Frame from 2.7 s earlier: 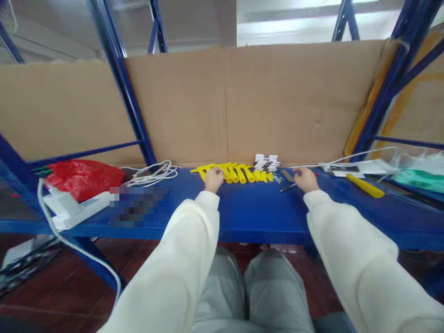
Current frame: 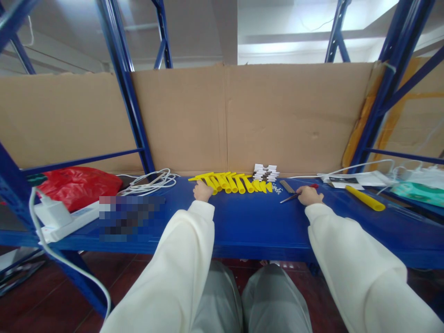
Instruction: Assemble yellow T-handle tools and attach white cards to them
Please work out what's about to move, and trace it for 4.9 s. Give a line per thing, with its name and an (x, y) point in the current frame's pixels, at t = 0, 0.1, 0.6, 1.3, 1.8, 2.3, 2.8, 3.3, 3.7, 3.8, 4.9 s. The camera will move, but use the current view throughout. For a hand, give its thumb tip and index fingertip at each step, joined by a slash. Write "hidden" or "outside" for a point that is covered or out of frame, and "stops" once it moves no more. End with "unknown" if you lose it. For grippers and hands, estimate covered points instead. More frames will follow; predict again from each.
yellow T-shaped scraper handle: (216, 183) (216, 183) (217, 179) (223, 166) (256, 186) (258, 185) (235, 193) (232, 198) stops
flat metal blade: (287, 186) (287, 186) (287, 186) (287, 186) (287, 186) (287, 186) (287, 186) (287, 186) (284, 184) (284, 184) (265, 179)
left hand: (210, 187)/(202, 182) (210, 185)/(204, 182) (226, 183)/(219, 183) (219, 173)/(217, 175) (248, 194)/(247, 190) (248, 192)/(246, 187) (244, 192)/(250, 188) (245, 196)/(251, 192) stops
right hand: (300, 196)/(293, 193) (300, 196)/(293, 193) (299, 195)/(292, 192) (299, 193)/(292, 190) (280, 181)/(280, 181) (275, 182)/(283, 185) (272, 181)/(273, 183) (285, 185)/(292, 186) unknown

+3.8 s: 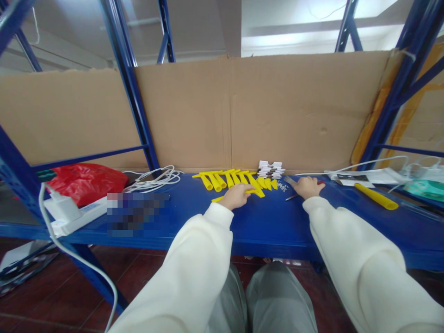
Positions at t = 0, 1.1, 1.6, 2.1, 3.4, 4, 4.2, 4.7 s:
flat metal blade: (289, 181) (270, 176) (258, 184) (259, 187) (268, 197) (269, 198) (268, 198) (263, 195)
left hand: (249, 193)/(256, 189) (249, 193)/(256, 189) (250, 194)/(256, 189) (249, 194)/(256, 186) (254, 199)/(266, 194) (260, 199)/(268, 195) (259, 198)/(265, 194) (254, 195)/(258, 192)
right hand: (286, 178)/(291, 181) (268, 176)/(279, 178) (257, 192)/(264, 194) (258, 197)/(264, 197) (261, 188)/(268, 190) (258, 184)/(269, 189) (257, 184)/(267, 190) (277, 178)/(280, 176)

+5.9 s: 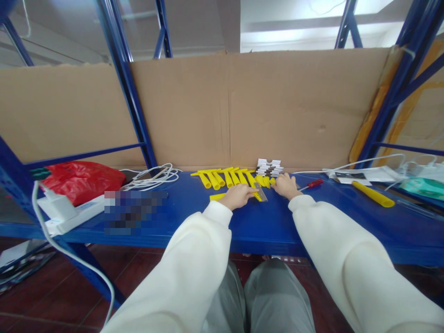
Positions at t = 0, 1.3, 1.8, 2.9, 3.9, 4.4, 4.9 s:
small yellow clamp plate: (273, 182) (276, 177) (285, 178) (272, 186) (265, 191) (259, 194) (259, 196)
right hand: (272, 184)/(274, 183) (281, 176)/(280, 176) (286, 167)/(286, 170) (268, 180)/(269, 180) (263, 189)/(270, 187) (257, 192)/(265, 192) (257, 193)/(266, 192)

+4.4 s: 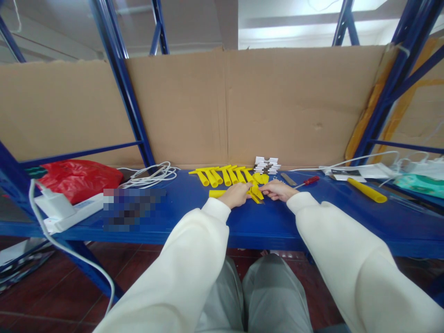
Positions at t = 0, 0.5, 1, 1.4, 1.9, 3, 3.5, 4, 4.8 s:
yellow T-shaped scraper handle: (232, 193) (232, 194) (232, 194) (232, 193) (232, 194) (232, 195) (232, 195) (239, 183) (238, 196)
small yellow clamp plate: (257, 191) (256, 193) (257, 196) (256, 194) (256, 195) (257, 197) (257, 197) (254, 170) (247, 178)
left hand: (249, 196)/(252, 187) (249, 196)/(254, 188) (250, 196)/(257, 192) (249, 196)/(255, 194) (248, 196)/(253, 194) (249, 197)/(253, 195) (249, 196)/(253, 197) (248, 173)/(247, 171) (245, 183)/(246, 179)
right hand: (255, 189)/(263, 189) (255, 191)/(263, 190) (252, 193)/(263, 191) (255, 186)/(265, 185) (282, 180)/(277, 178) (282, 183)/(278, 185) (284, 182)/(279, 179) unknown

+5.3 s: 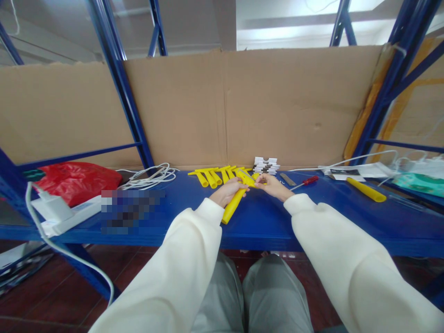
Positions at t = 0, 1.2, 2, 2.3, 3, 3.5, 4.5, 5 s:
small yellow clamp plate: (245, 179) (244, 180) (241, 178) (238, 179) (236, 178) stops
red-handled screwdriver: (306, 182) (305, 184) (282, 170) (285, 178) (284, 180) (284, 180) (282, 181) (281, 185)
left hand: (249, 187)/(246, 178) (246, 188)/(245, 181) (241, 188)/(242, 180) (239, 188)/(242, 180) (238, 186)/(238, 177) (237, 186)/(238, 178) (238, 188)/(239, 177) (238, 190)/(236, 179)
right hand: (251, 184)/(257, 183) (315, 184)/(304, 181) (283, 174)/(279, 172) (285, 179)/(281, 179) (285, 180)/(281, 181) (286, 181)/(281, 181) (285, 180)/(279, 179) (281, 186)/(279, 183)

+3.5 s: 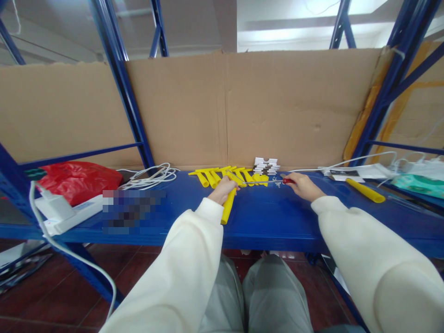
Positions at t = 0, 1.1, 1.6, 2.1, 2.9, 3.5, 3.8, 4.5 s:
red-handled screwdriver: (284, 180) (282, 181) (281, 186) (280, 187) stops
right hand: (286, 181)/(281, 182) (285, 181)/(279, 180) (281, 186)/(279, 183) (279, 189)/(280, 187) stops

